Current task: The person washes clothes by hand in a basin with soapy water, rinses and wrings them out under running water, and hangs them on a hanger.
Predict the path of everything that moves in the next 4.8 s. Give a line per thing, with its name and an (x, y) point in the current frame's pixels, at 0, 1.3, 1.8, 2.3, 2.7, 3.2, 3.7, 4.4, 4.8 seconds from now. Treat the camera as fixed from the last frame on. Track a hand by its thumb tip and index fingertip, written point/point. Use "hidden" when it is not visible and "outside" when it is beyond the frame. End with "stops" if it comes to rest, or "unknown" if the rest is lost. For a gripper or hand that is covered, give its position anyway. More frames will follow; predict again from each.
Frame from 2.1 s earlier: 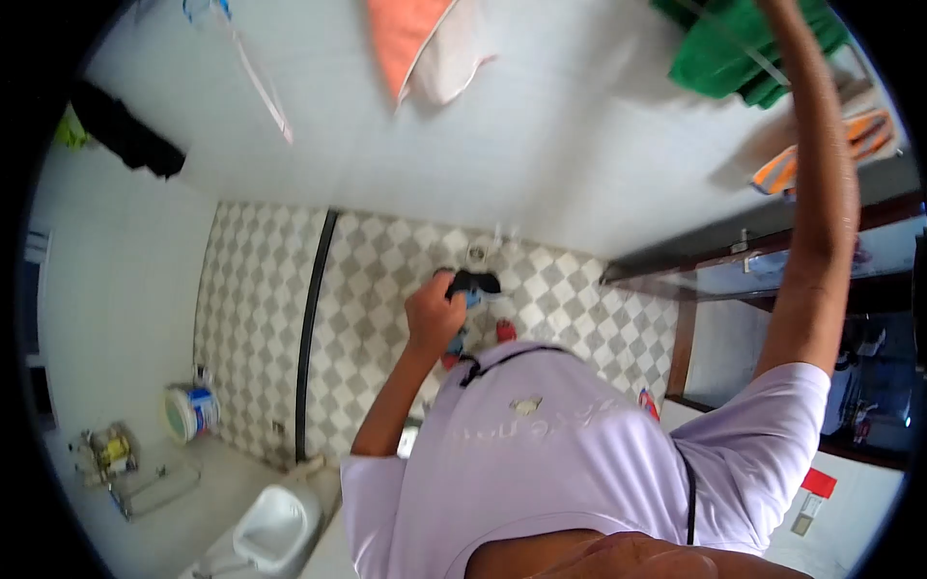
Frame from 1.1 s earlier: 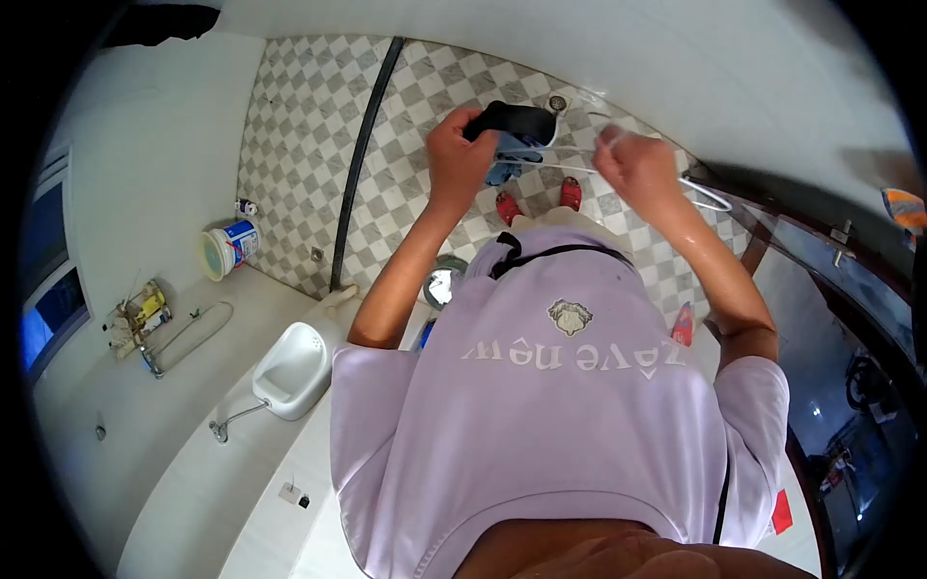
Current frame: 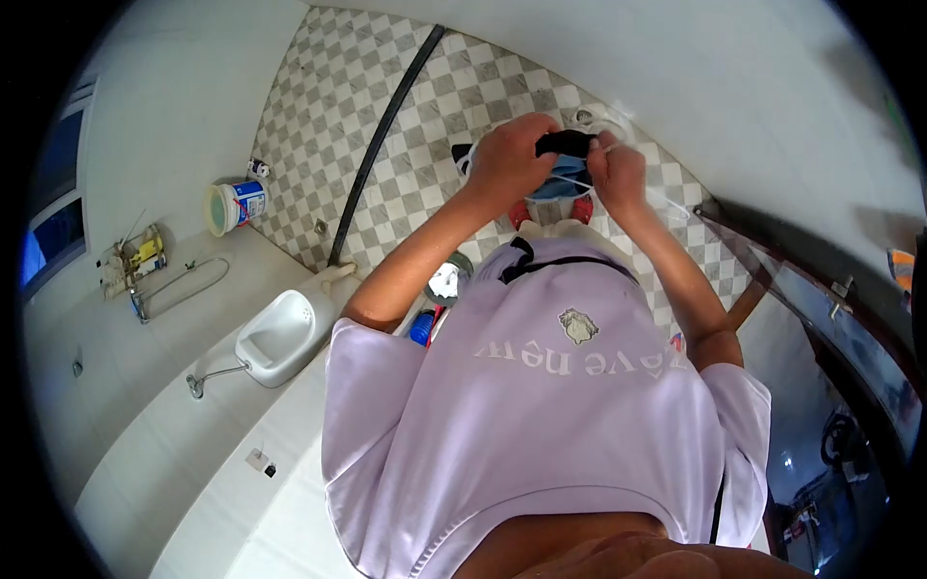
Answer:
blue and black track jacket: (562, 165) (572, 154) (574, 161) (589, 156) (598, 154) (595, 175) (571, 180) (586, 137) (619, 170)
white wire hanger: (608, 177) (671, 166) (662, 164) (655, 156) (652, 155) (658, 160) (676, 172) (567, 136) (645, 152)
left hand: (549, 153)/(551, 133) (547, 141)/(549, 135) (549, 156)/(546, 138) (549, 163)/(554, 149) (600, 154)/(606, 154) (600, 175)/(584, 164) (607, 185)/(575, 191) (504, 162)/(484, 172) (596, 174)/(555, 179)
right hand: (589, 141)/(594, 149) (610, 137)/(622, 133) (616, 121)/(630, 129) (630, 117)/(642, 119) (618, 119)/(633, 122) (638, 132)/(650, 136) (611, 179)/(617, 167) (691, 128)/(686, 117) (681, 220)/(696, 205)

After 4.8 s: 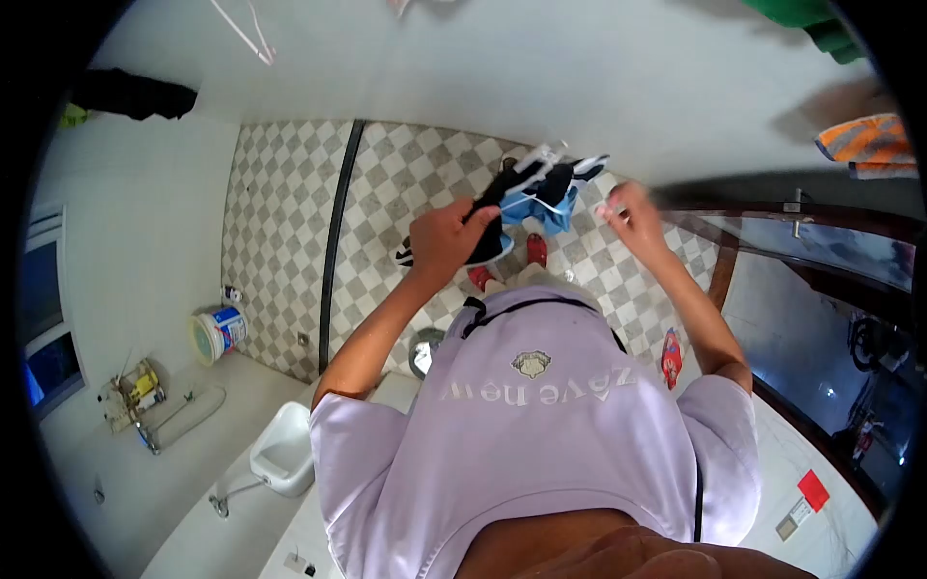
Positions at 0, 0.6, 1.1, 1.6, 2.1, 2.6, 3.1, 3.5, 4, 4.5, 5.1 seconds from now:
blue and black track jacket: (529, 200) (597, 143) (757, 11) (705, 44) (682, 69) (684, 94) (662, 92) (700, 67) (707, 54) (680, 61) (674, 79)
white wire hanger: (533, 174) (666, 71) hidden hidden hidden hidden hidden hidden hidden hidden hidden
left hand: (496, 211)/(466, 229) (637, 72)/(591, 62) unknown
right hand: (599, 219)/(607, 200) (735, 117)/(746, 100) unknown

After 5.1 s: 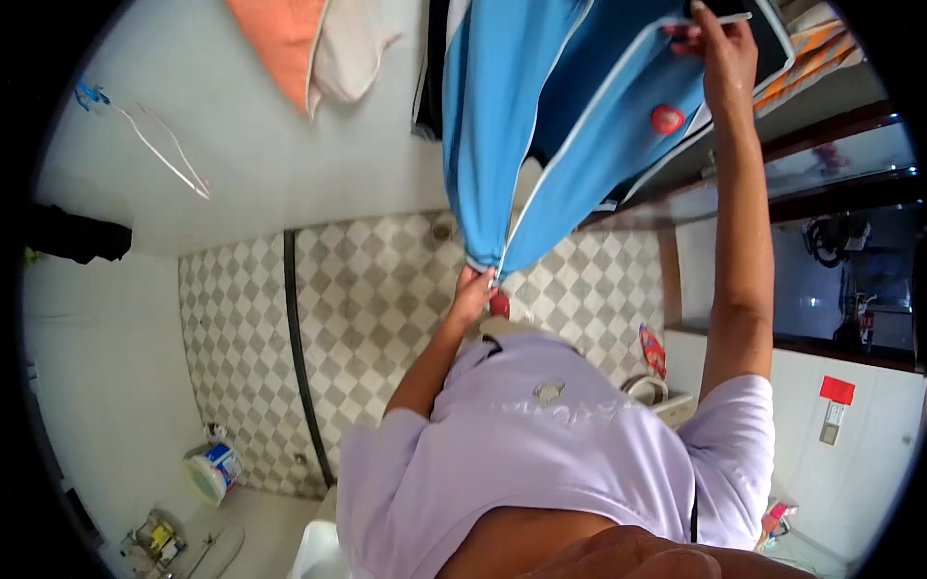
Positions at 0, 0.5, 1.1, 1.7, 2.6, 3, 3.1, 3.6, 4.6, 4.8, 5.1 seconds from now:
blue and black track jacket: (572, 109) (548, 158) (581, 96) (576, 84) (555, 74) (568, 70) (570, 72) (571, 77) (543, 150) (538, 163) (534, 180)
left hand: (492, 270)/(487, 260) (502, 266)/(497, 262) (484, 274)/(484, 270) (474, 280)/(474, 278) (492, 279)/(496, 277) (476, 282)/(482, 278) (477, 281)/(482, 279) (480, 277)/(485, 275) (487, 280)/(489, 277) (488, 279)/(488, 277) (491, 273)/(494, 272)
right hand: (699, 6)/(694, 6) (535, 256)/(533, 261) (537, 262)/(550, 257) (543, 271)/(542, 274) (549, 1)/outside outside outside (723, 284)/(547, 271) (823, 400)/(734, 519) (813, 416)/(746, 479) (824, 437)/(815, 456)

